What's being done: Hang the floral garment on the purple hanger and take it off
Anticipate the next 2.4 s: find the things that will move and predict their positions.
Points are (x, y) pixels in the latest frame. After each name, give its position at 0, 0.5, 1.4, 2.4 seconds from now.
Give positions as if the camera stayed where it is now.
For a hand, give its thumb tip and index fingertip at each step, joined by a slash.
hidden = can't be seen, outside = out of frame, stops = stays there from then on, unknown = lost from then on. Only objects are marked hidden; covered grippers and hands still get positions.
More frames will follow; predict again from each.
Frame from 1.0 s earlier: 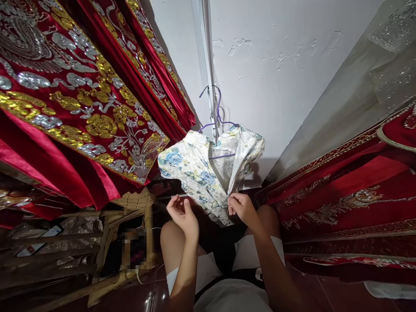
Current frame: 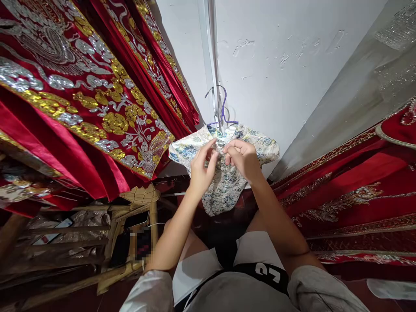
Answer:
white and blue floral garment: (223, 165) (212, 163) (222, 203) (219, 175)
left hand: (217, 155)/(218, 146) (155, 154)/(160, 155) (217, 177)/(220, 174) (189, 160)/(183, 168)
right hand: (226, 148)/(224, 153) (225, 175)/(225, 182) (218, 199)/(217, 196) (249, 159)/(244, 156)

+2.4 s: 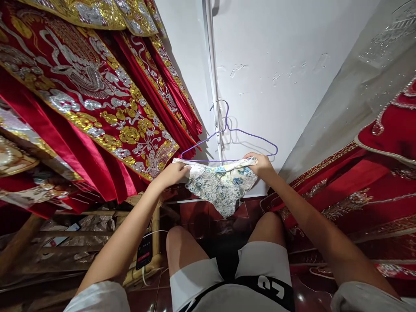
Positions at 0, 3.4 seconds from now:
white and blue floral garment: (220, 182) (209, 179)
right hand: (248, 167)/(243, 163) (222, 199)/(223, 207)

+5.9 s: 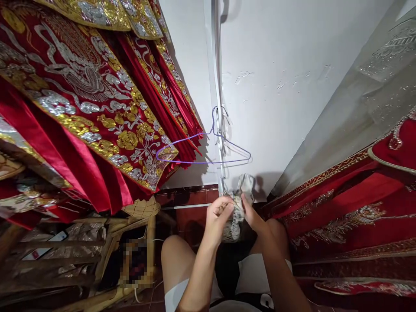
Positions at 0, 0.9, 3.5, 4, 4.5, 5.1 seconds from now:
white and blue floral garment: (238, 208) (214, 204) (235, 181) (229, 171) (223, 232) (225, 230)
purple wire hanger: (208, 147) (208, 147) (221, 139) (201, 151) (225, 210) (208, 203)
left hand: (232, 203)/(233, 205) (190, 199)/(183, 205) (186, 158)/(191, 153) (193, 158)/(189, 159) (227, 223)/(225, 218) (228, 221)/(222, 231)
right hand: (241, 192)/(227, 202) (233, 166)/(232, 167) unknown

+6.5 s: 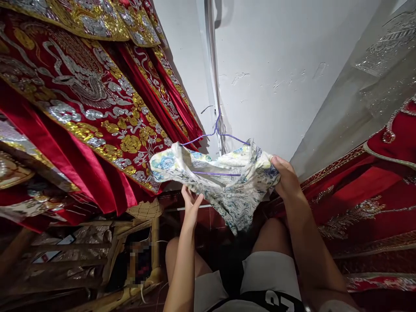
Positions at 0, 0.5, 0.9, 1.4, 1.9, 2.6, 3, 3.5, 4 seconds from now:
white and blue floral garment: (221, 180) (218, 180) (214, 183) (211, 186) (234, 172) (229, 176) (219, 175) (230, 210) (228, 209)
left hand: (201, 191)/(188, 178) (207, 205)/(209, 203) (201, 211)/(205, 206) (195, 211)/(185, 203) (230, 208)/(232, 208) (230, 151)/(230, 153) (171, 172)/(178, 178) (225, 186)/(226, 189) (221, 217)/(223, 218)
right hand: (271, 155)/(265, 158) (234, 200)/(232, 203) (220, 193)/(222, 196) (224, 200)/(227, 209) (231, 178)/(232, 187) (232, 155)/(232, 165) (228, 191)/(229, 200) (242, 187)/(230, 193) (233, 176)/(226, 173)

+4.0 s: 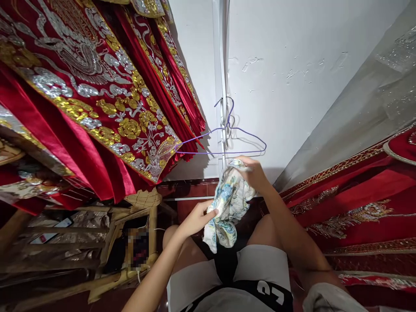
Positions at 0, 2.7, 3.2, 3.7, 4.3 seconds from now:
white and blue floral garment: (229, 204) hidden (208, 174) (219, 181) (225, 168)
purple wire hanger: (222, 141) hidden hidden (229, 143) (213, 144)

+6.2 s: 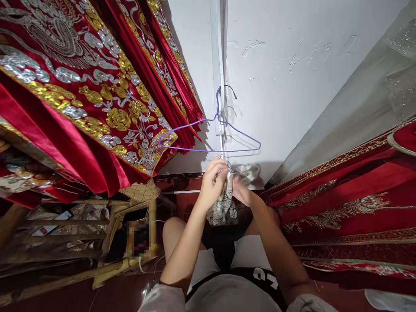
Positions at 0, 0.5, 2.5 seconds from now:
white and blue floral garment: (228, 195) (221, 185) (233, 171)
purple wire hanger: (211, 136) (211, 136) (222, 128)
right hand: (228, 180)/(219, 185) (235, 149)/(229, 145) (291, 133)/(269, 134)

